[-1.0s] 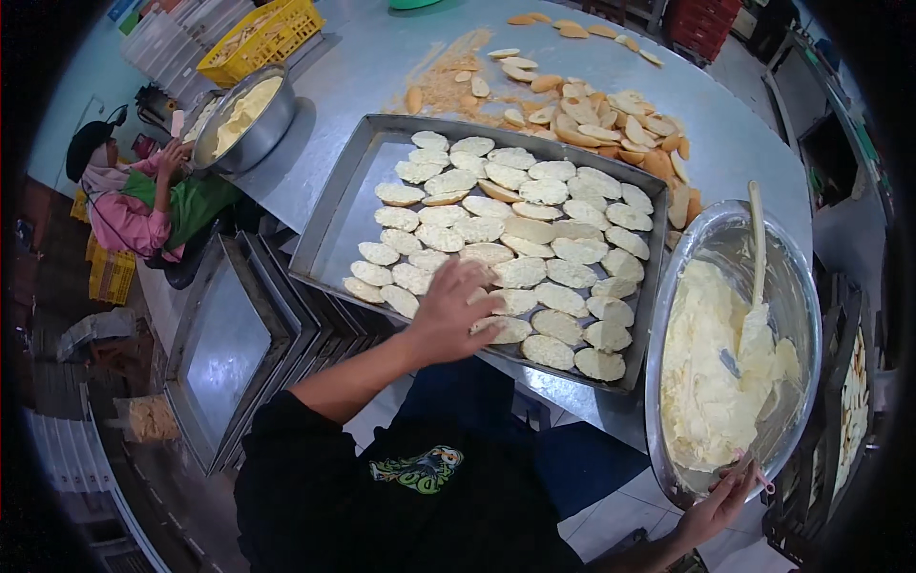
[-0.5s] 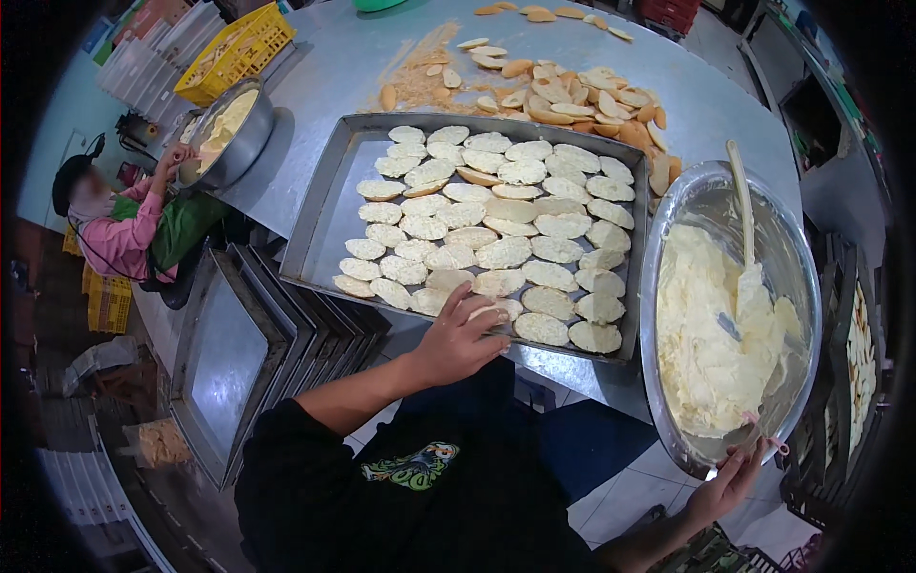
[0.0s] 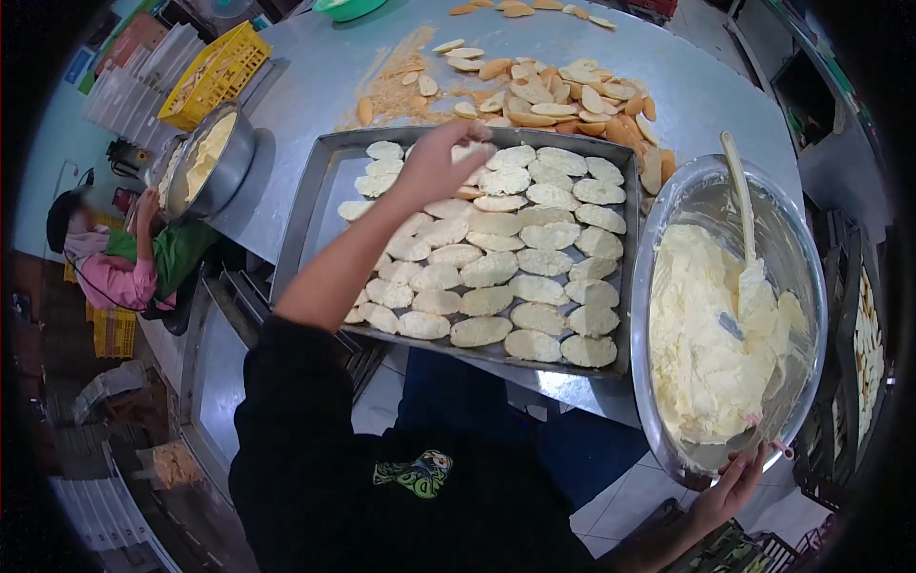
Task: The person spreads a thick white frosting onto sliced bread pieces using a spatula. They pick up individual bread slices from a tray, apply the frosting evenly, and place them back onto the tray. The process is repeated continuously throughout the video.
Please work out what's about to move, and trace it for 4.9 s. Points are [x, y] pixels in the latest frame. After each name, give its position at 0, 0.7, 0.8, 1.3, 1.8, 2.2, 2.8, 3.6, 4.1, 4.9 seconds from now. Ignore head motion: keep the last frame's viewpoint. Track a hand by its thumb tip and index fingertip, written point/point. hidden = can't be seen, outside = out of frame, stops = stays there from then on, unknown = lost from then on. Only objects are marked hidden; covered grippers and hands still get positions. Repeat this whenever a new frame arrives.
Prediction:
oval bread slice: [554, 109] [554, 109] [554, 109] [554, 109] [554, 109] [550, 109] [553, 148] [681, 409] [676, 406] [660, 413]
flat frosting spatula: [727, 454] [724, 442] [723, 442] [725, 445] [723, 451] [719, 457] [720, 371] [758, 406] [690, 418] [736, 394]
left hand: [489, 157]/[484, 138] [459, 78]/[451, 69] [460, 78]/[453, 66] [481, 83]/[481, 67] [514, 79]/[514, 67] [520, 118]/[510, 108] [531, 135]/[528, 120] [671, 379]/[700, 372] [658, 388]/[698, 353] [643, 406]/[682, 355]
right hand: [742, 463]/[759, 445] [755, 439]/[765, 429] [755, 436]/[765, 427] [754, 442]/[763, 433] [750, 456]/[767, 439] [738, 468]/[752, 449] [740, 402]/[733, 388] [723, 477]/[740, 451] [709, 480]/[712, 455] [697, 460]/[714, 437]

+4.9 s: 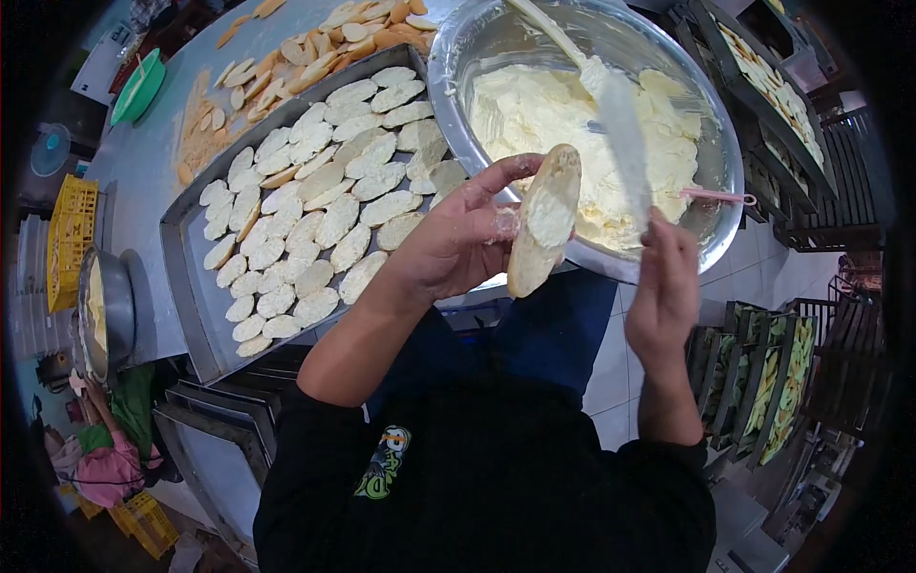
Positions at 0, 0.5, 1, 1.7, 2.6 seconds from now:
oval bread slice: [544, 219] [528, 183] [448, 162] [482, 198] [521, 203]
flat frosting spatula: [630, 160] [620, 185] [661, 153] [646, 175] [644, 186]
left hand: [514, 222]/[539, 160] [519, 223]/[504, 125] [454, 201]/[429, 124] [451, 182]/[488, 145] [489, 186]/[539, 156]
right hand: [644, 250]/[639, 214] [636, 280]/[633, 240] [676, 243]/[670, 208] [696, 235]/[681, 211] [703, 247]/[691, 215]

